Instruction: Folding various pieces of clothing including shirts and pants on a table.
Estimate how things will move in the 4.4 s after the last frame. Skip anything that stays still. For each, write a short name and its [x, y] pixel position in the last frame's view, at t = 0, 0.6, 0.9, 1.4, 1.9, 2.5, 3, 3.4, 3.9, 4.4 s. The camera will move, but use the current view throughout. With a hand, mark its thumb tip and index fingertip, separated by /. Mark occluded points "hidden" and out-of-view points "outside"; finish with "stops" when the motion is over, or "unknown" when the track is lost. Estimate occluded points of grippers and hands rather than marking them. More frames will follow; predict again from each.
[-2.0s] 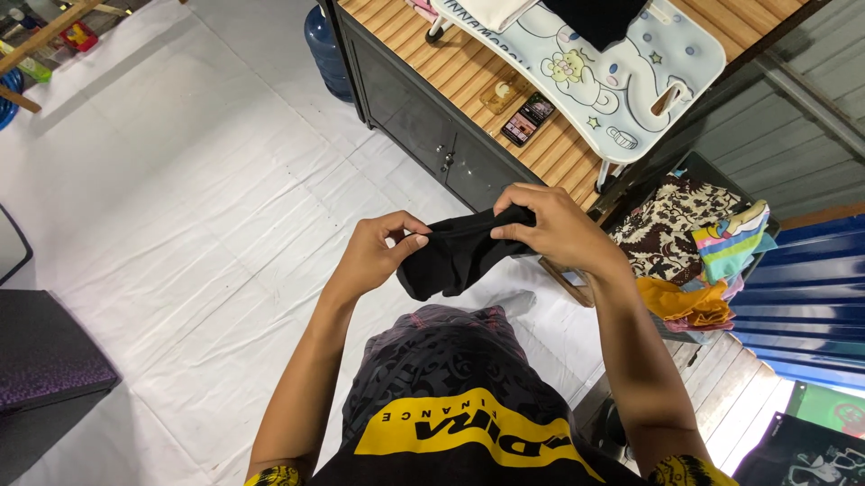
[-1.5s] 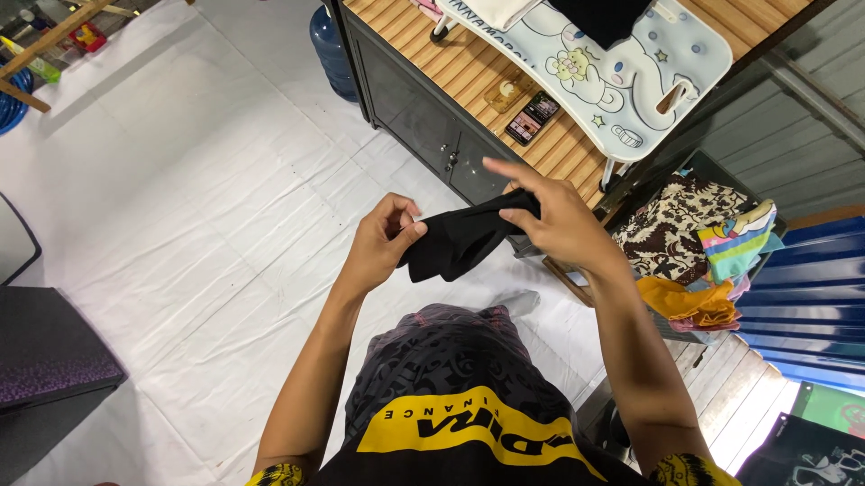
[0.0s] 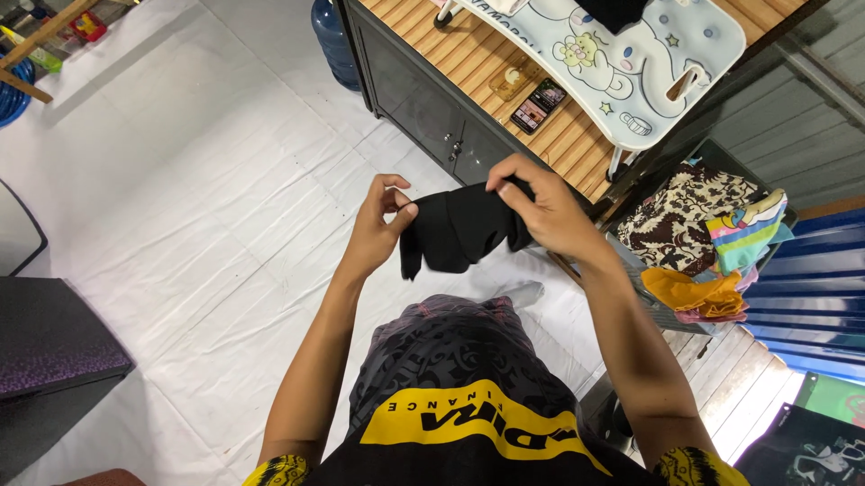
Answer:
black pants: [459, 227] [477, 232] [481, 225] [488, 188] [489, 181] [536, 65] outside outside outside [628, 17]
left hand: [418, 209]/[411, 190] [423, 223]/[442, 242] [410, 213]/[452, 221] [422, 213]/[411, 182] [442, 201]/[433, 194] [489, 104]/[471, 104] [455, 14]/[446, 27] outside [584, 35]/[586, 23] [621, 27]/[628, 16]
right hand: [500, 189]/[492, 188] [490, 197]/[472, 183] [505, 206]/[487, 175] [541, 182]/[532, 150] [553, 136]/[543, 118] [617, 13]/outside outside outside outside [697, 12]/outside

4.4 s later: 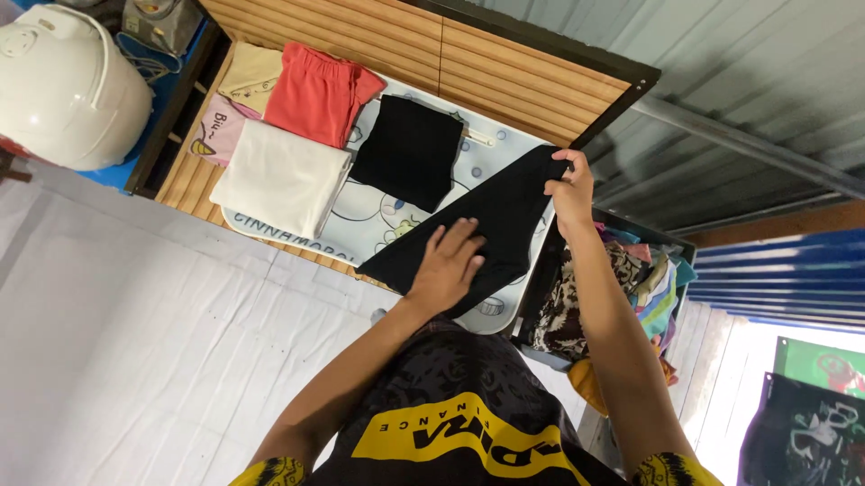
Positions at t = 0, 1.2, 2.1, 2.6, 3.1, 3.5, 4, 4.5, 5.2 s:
black pants: [484, 227] [464, 240] [480, 241] [483, 238] [510, 241] [543, 236] [566, 213] [572, 214] [522, 231]
left hand: [480, 260]/[482, 242] [380, 277]/[384, 269] [364, 271]/[372, 265] [380, 297]/[386, 295] [421, 277]/[415, 268] [561, 248]/[557, 242] [494, 298]/[488, 286] [490, 290]/[490, 284] [476, 294]/[479, 277]
right hand: [547, 185]/[555, 158] [477, 204]/[484, 174] [525, 246]/[512, 227] [551, 265]/[536, 246] [536, 266]/[529, 240] [557, 219]/[573, 173] [843, 211]/[811, 176] outside [561, 263]/[594, 258]

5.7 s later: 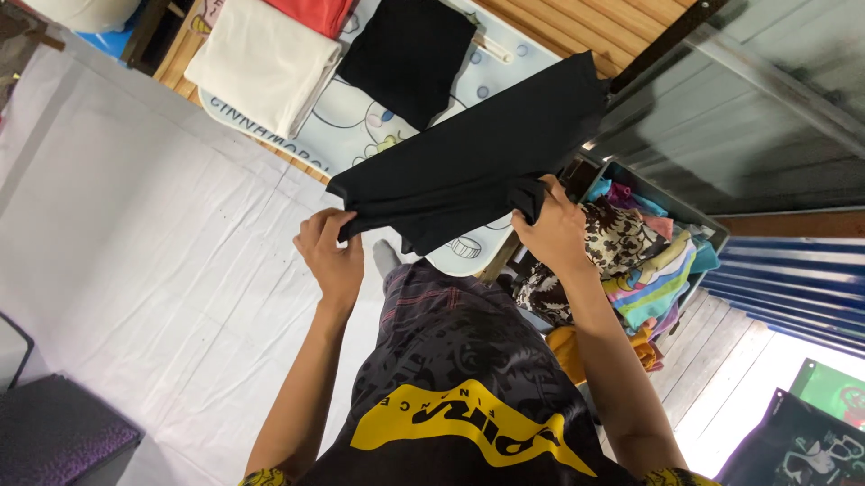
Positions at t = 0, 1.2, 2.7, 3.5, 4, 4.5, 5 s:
black pants: [473, 162] [484, 187] [491, 133] [503, 118] [480, 106] [438, 49] outside
left hand: [355, 230]/[353, 216] [360, 263]/[359, 258] [348, 186]/[352, 173] [338, 99]/[341, 89] [293, 33]/[293, 14] outside outside
right hand: [516, 213]/[527, 200] [420, 282]/[403, 267] [374, 188]/[374, 161] [536, 165]/[532, 150] [543, 171]/[549, 164] [631, 136]/[640, 96] [624, 128]/[618, 85]

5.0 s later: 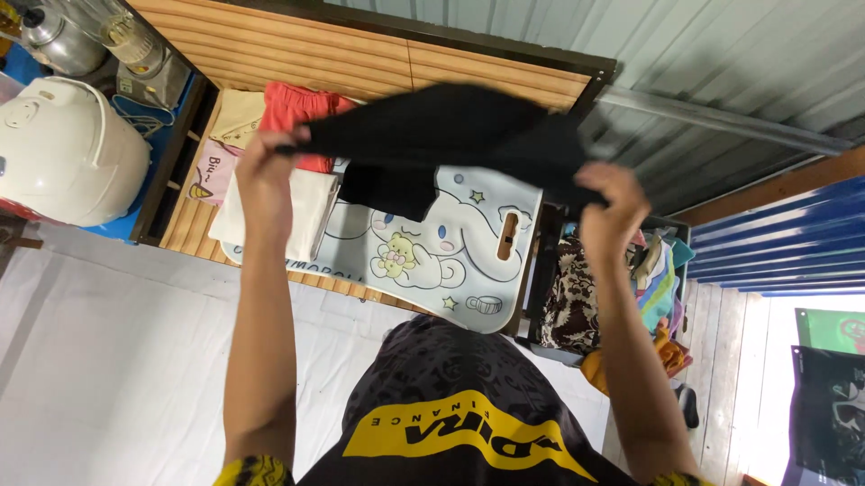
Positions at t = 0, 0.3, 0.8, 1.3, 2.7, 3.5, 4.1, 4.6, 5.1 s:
black pants: [446, 131] [432, 183] [427, 203] [425, 205] [423, 230] [418, 228] [415, 232] [435, 227] [415, 242]
left hand: [291, 155]/[291, 145] [299, 225]/[301, 215] [293, 239]/[292, 228] [298, 259]/[305, 230] [340, 317]/[301, 255] [301, 308]/[278, 288] [323, 285]/[322, 292] [329, 303]/[316, 250] [250, 327]/[216, 250]
right hand: [604, 205]/[585, 175] [524, 264]/[514, 250] [504, 237]/[513, 243] [512, 167]/[527, 167] [496, 175]/[486, 148] [389, 166]/[390, 123] [423, 162]/[415, 147] [496, 162]/[494, 148] [561, 190]/[561, 155]

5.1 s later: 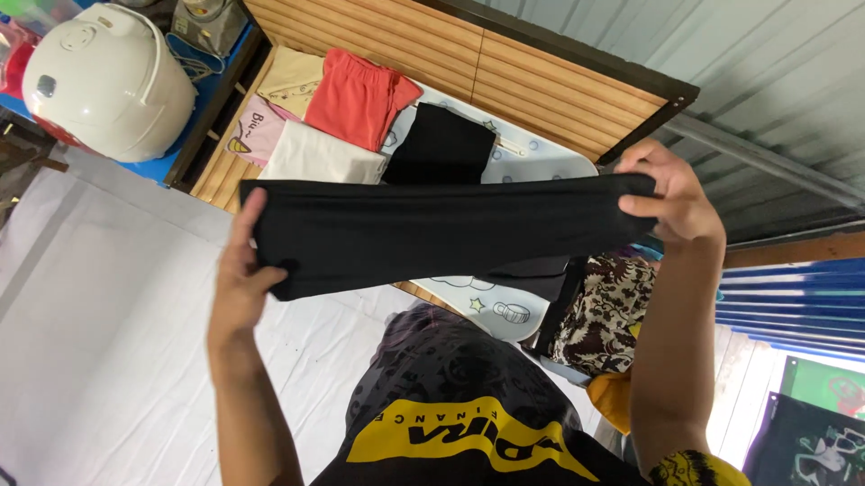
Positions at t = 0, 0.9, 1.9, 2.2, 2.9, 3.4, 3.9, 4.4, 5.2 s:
black pants: [453, 229] [381, 254] [456, 196] [459, 195] [443, 186] [440, 178] [444, 178] [442, 191] [447, 177]
left hand: [282, 278]/[264, 196] [191, 222]/[202, 126] [315, 149]/[332, 88] [318, 145]/[335, 86] [371, 148]/[362, 118] [370, 211]/[368, 202] [413, 307]/[401, 269] [414, 360]/[417, 347] [409, 247]/[390, 163]
right hand: [619, 205]/[627, 170] [573, 356]/[557, 347] [559, 219]/[546, 199] [558, 216]/[546, 197] [476, 201]/[497, 170] [477, 208]/[493, 175] [435, 235]/[448, 188] [463, 218]/[464, 181] [510, 188]/[480, 209]

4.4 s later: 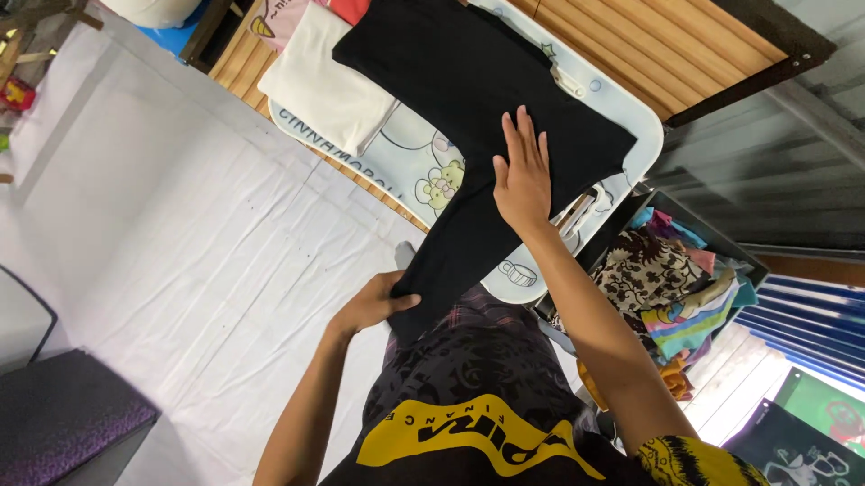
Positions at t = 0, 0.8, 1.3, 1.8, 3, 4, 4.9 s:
black pants: [480, 121] [503, 108] [475, 93] [471, 94] [461, 82] stops
left hand: [417, 300]/[423, 287] [423, 186]/[415, 76] [366, 13]/[350, 13] [354, 16]/[352, 19] outside [398, 24]/outside outside
right hand: [497, 158]/[506, 114] [558, 131]/[518, 150] [541, 149]/[542, 148] [537, 155]/[542, 151] [531, 137]/[533, 126] [549, 133]/[564, 110] [546, 153]/[557, 135]

